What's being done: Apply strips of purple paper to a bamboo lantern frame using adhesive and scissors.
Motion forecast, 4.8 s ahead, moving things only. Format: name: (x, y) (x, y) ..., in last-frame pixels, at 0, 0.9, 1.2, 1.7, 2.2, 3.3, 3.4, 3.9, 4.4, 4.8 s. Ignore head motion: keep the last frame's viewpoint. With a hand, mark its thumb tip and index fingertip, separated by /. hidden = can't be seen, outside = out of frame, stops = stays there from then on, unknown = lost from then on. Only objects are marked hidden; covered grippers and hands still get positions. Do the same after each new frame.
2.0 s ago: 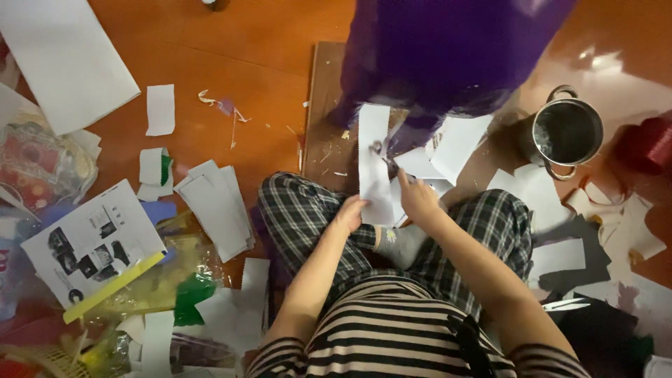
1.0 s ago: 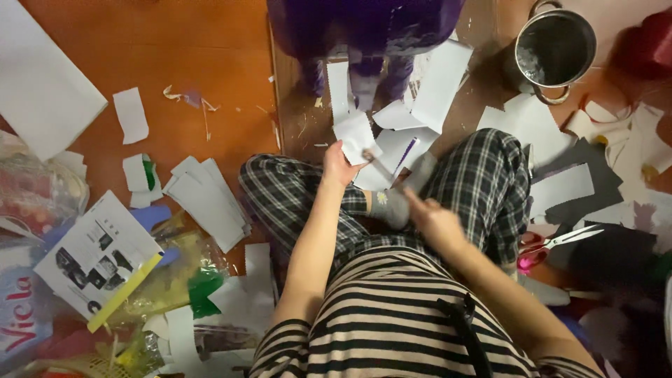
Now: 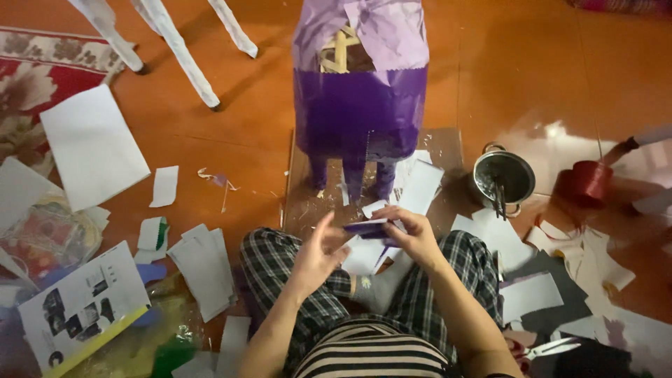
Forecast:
purple paper strip with zigzag edges: (368, 227) (383, 87) (372, 76) (380, 78) (373, 81) (379, 68) (382, 68) (365, 105) hidden hidden
purple paper strip with white edge: (382, 257) (382, 257) (382, 257) (382, 257) (382, 257) (382, 257) (382, 257) (382, 257) (382, 257) (392, 248)
folded white paper strip: (362, 255) (362, 255) (362, 255) (362, 255) (362, 255) (362, 255) (362, 255) (362, 255) (362, 255) (379, 235)
left hand: (348, 248)/(340, 221) (238, 85)/(237, 77) (238, 51)/(243, 83) (271, 62)/(264, 87) (290, 73)/(300, 82) (306, 73)/(312, 46) (306, 73)/(311, 44) (281, 94)/(290, 83) (344, 256)/(339, 240) (369, 256)/(360, 237)
right hand: (382, 229)/(374, 223) (519, 54)/(508, 72) (494, 48)/(482, 79) (472, 66)/(462, 92) (437, 73)/(431, 95) (443, 78)/(437, 49) (446, 78)/(438, 48) (440, 95)/(419, 89) (413, 232)/(410, 235) (399, 250)/(406, 242)

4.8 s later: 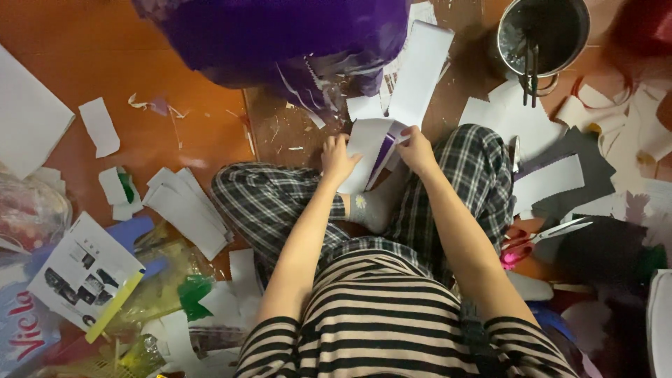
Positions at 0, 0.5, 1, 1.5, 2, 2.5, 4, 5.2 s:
pair of dark glue chopsticks: (530, 73) (530, 73) (530, 73) (530, 73) (530, 73) (540, 72) (339, 115) (506, 150)
purple paper strip with white edge: (384, 150) (361, 179) (363, 155) (374, 159) (363, 143) (340, 149) (336, 149) (344, 134)
folded white paper strip: (365, 147) (375, 134) (525, 187) (528, 203) stops
left hand: (361, 155)/(347, 135) (361, 144)/(360, 135) (357, 146)/(346, 131) (365, 136)/(365, 134) (352, 178)/(352, 174) (337, 142)/(344, 148) (337, 174)/(345, 172) (333, 139)/(353, 132)
right hand: (395, 145)/(403, 133) (380, 143)/(382, 130) (531, 181)/(557, 157) (381, 165)/(379, 136) (418, 112)/(412, 103) (533, 100)/(541, 89) (361, 156)/(356, 122) (495, 167)/(497, 148)

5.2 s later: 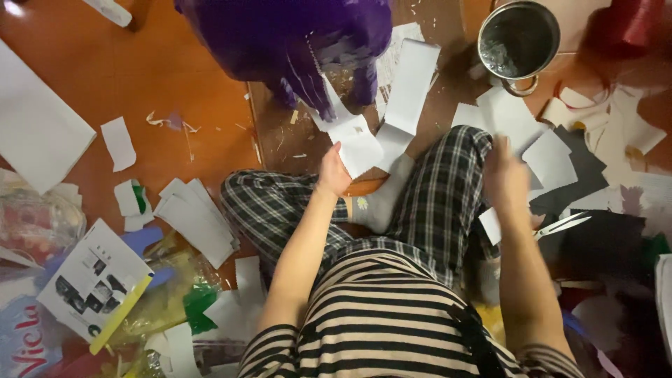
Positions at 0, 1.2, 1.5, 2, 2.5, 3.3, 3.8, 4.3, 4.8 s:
pair of dark glue chopsticks: (501, 139) (533, 100) stops
purple paper strip with white edge: (349, 131) (380, 127) outside outside outside outside outside outside outside
left hand: (338, 142)/(356, 136) (342, 111)/(334, 94) outside outside outside outside outside outside outside
right hand: (493, 156)/(492, 139) (389, 131)/(386, 115) outside outside outside outside outside outside outside

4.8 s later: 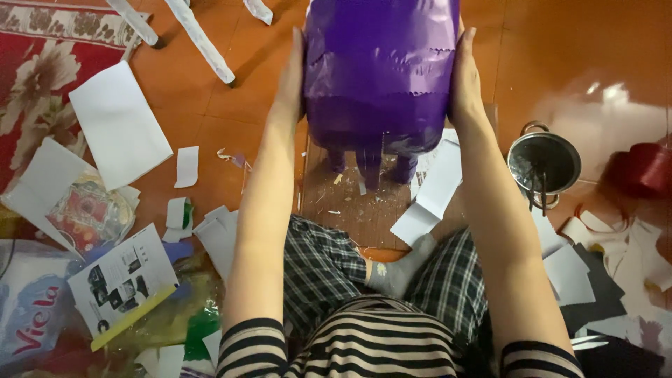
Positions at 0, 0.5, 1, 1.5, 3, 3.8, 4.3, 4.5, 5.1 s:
pair of dark glue chopsticks: (537, 191) (537, 191) (528, 163) (497, 181) (412, 222) (455, 225) (452, 159) (445, 147) (525, 167)
purple paper strip with white edge: (438, 182) (438, 182) (438, 182) (431, 174) (427, 184) (442, 165) (429, 181) (430, 179) (440, 171)
left hand: (291, 32)/(319, 36) (285, 76)/(294, 67) (380, 216)/(381, 212) (412, 211)/(396, 207) (406, 217)/(412, 222) (416, 174)/(433, 176) (403, 204)/(415, 210) (402, 206)/(414, 212) (413, 187)/(427, 193)

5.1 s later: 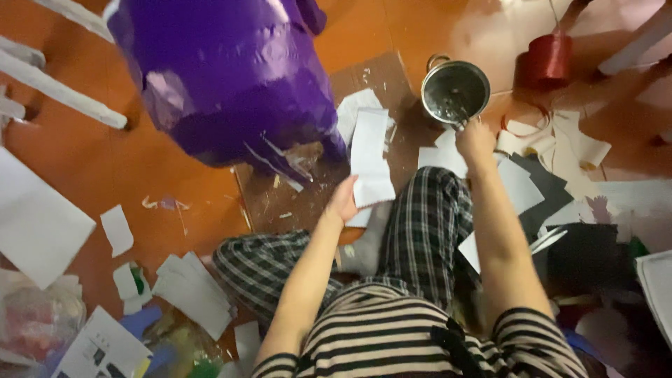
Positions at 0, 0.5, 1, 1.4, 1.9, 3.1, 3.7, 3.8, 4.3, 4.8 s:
pair of dark glue chopsticks: (454, 116) (471, 201) stops
purple paper strip with white edge: (370, 158) (368, 158) (368, 222) (236, 4) outside (201, 11) (226, 14) (221, 8) (202, 10) (212, 23)
left hand: (354, 174)/(371, 174) (352, 159)/(366, 155) (360, 198)/(357, 192) outside (23, 50)/(49, 84) (136, 87)/(155, 94) (173, 87)/(185, 77) (159, 84)/(169, 78) (104, 83)/(133, 39) (118, 85)/(140, 43)
right hand: (460, 130)/(470, 118) (402, 188)/(389, 182) (381, 206)/(382, 169) outside outside (311, 5)/outside (328, 42)/(306, 56) (320, 41)/(307, 43) (315, 8)/outside (323, 19)/outside

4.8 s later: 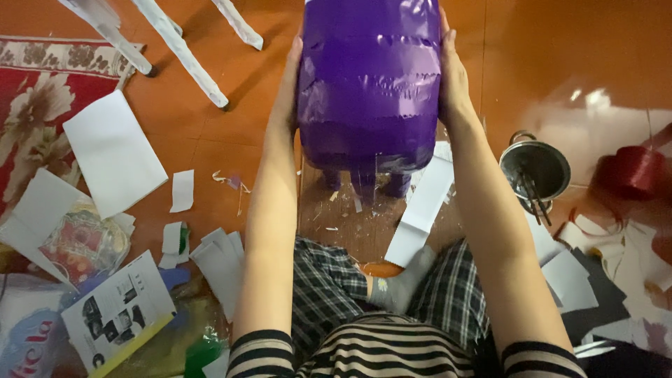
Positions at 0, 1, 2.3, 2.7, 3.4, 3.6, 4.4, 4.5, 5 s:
pair of dark glue chopsticks: (533, 197) (512, 189) (426, 191) (444, 209) (503, 223) (526, 176) (518, 179) (518, 179) hidden
purple paper strip with white edge: (371, 19) hidden hidden hidden hidden hidden outside stops
purple paper strip with white edge: (423, 205) (423, 205) (414, 201) (419, 194) (433, 177) (433, 182) (444, 191) (451, 160) outside
left hand: (293, 40)/(311, 23) (383, 242)/(372, 232) (392, 244)/(397, 239) (400, 227)/(406, 225) (405, 187)/(419, 188) (409, 188)/(427, 190) (456, 160)/(457, 150) (446, 125)/(443, 115) outside
right hand: (455, 32)/(443, 8) (512, 206)/(516, 195) (422, 236)/(433, 212) (440, 249)/(448, 227) (493, 256)/(500, 234) (521, 207)/(533, 198) (453, 194)/(455, 176) (456, 190)/(455, 181) outside

